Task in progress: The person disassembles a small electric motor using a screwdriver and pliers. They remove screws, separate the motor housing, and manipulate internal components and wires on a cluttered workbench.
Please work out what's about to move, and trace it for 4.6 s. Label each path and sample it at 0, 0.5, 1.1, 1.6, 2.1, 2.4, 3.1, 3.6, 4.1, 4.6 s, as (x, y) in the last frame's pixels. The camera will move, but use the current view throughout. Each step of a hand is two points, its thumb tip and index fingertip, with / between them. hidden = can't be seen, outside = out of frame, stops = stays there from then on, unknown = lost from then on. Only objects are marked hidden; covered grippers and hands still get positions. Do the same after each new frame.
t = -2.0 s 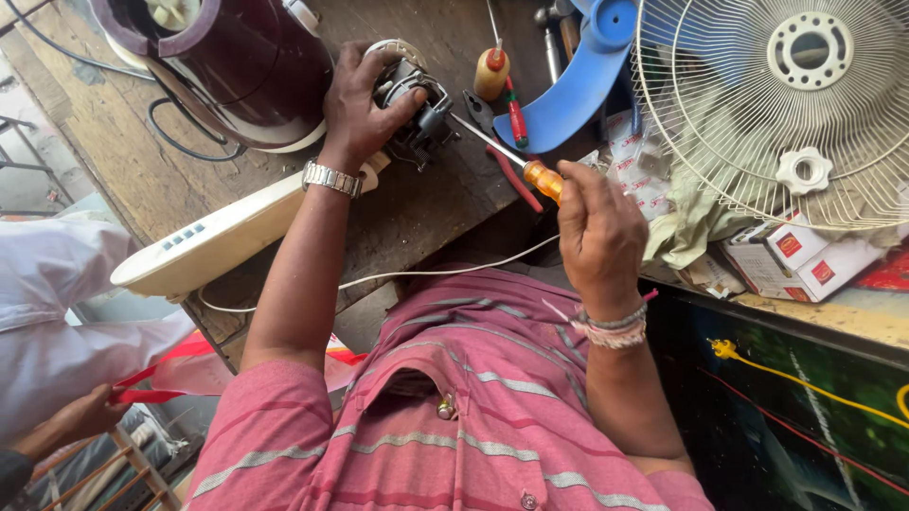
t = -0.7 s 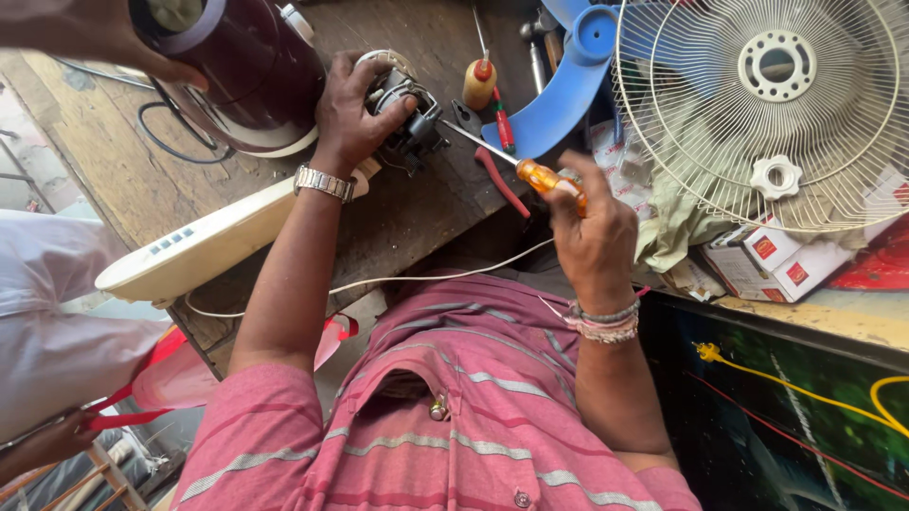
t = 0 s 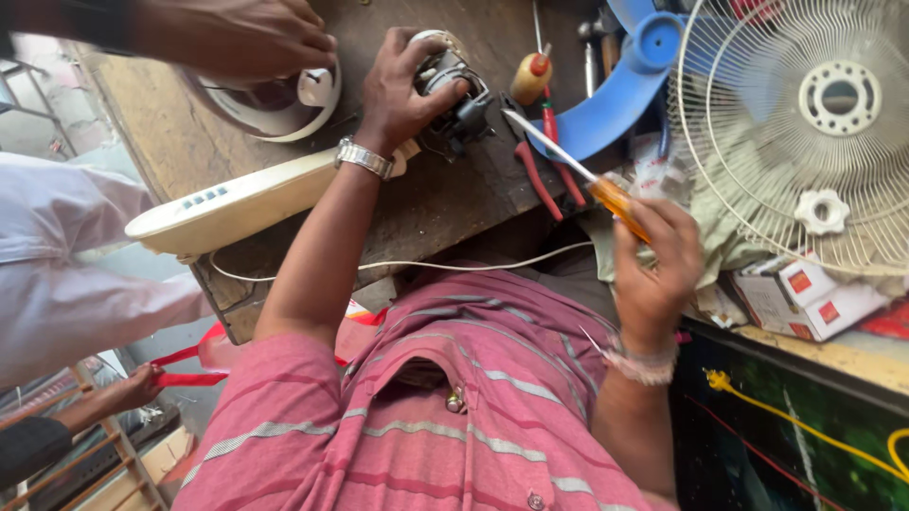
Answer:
orange-handled screwdriver: (591, 179) (576, 102) (548, 96) stops
fan motor with cream stand: (452, 97) (457, 101) (459, 106) (450, 110) (475, 101) (466, 107) (478, 154) (483, 149) (464, 141) (468, 151)
long motor screw: hidden hidden hidden (493, 135) (416, 201) (394, 210) hidden hidden hidden hidden
left hand: (465, 85)/(443, 46) (464, 88)/(447, 50) (467, 93)/(444, 52) (462, 99)/(441, 59) (482, 89)/(460, 45) (478, 109)/(450, 66) (487, 119)/(480, 74) (478, 100)/(460, 96) (436, 111)/(418, 89) (335, 118)/(333, 103)
right hand: (621, 219)/(635, 201) (572, 148)/(571, 122) (488, 113)/(487, 108) (504, 147)/(504, 142) (429, 215)/(428, 206) (446, 207)/(464, 183) (456, 203)/(514, 143) (480, 193)/(521, 131) (485, 221)/(515, 181) (489, 260)/(492, 243)

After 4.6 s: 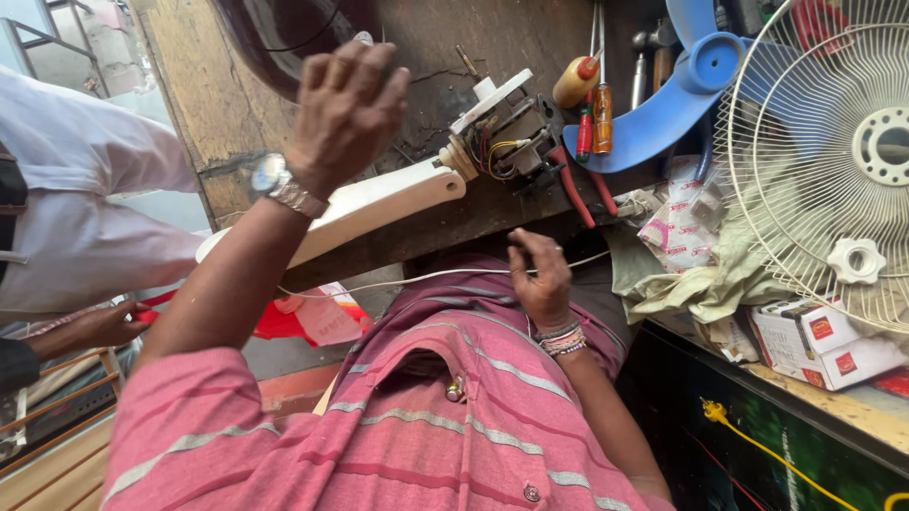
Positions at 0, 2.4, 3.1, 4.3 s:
maroon mixer grinder base: (284, 35) (328, 18) (387, 26) (387, 26)
black power cord with plug: hidden hidden outside (264, 5)
left hand: (390, 75)/(391, 58) outside unknown

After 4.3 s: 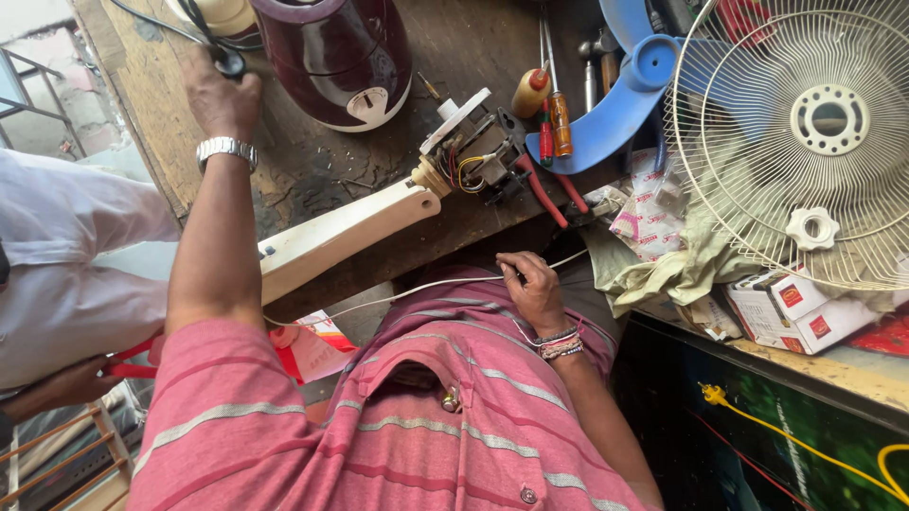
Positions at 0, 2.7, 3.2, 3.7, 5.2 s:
black power cord with plug: (220, 54) (846, 426) (774, 362) (692, 288) (692, 288)
left hand: (246, 78)/(214, 54) (750, 380)/(740, 396) outside (666, 323)/(670, 314) unknown
right hand: (502, 264)/(501, 256) outside unknown

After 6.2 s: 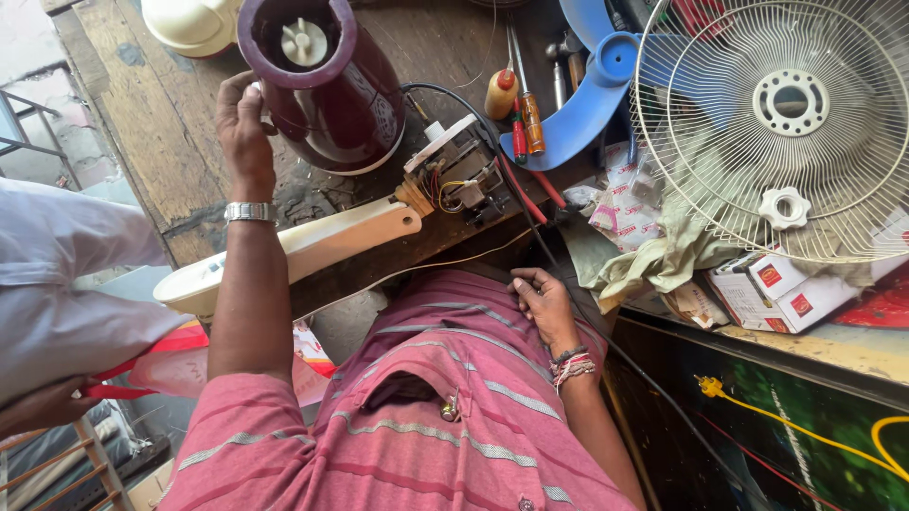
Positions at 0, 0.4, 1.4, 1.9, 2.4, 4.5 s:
maroon mixer grinder base: (330, 88) (331, 91) (342, 101) (344, 100) (346, 99) (341, 24)
black power cord with plug: (571, 295) (571, 295) (571, 295) (571, 295) (571, 295) outside
left hand: (247, 88)/(259, 79) (248, 73)/(257, 84) (271, 108)/(271, 102) (264, 91)/(269, 106) (264, 94)/(275, 104) outside
right hand: (516, 281)/(512, 273) (517, 281)/(512, 272) (517, 284)/(514, 274) (517, 283)/(513, 274) (519, 286)/(515, 278) outside

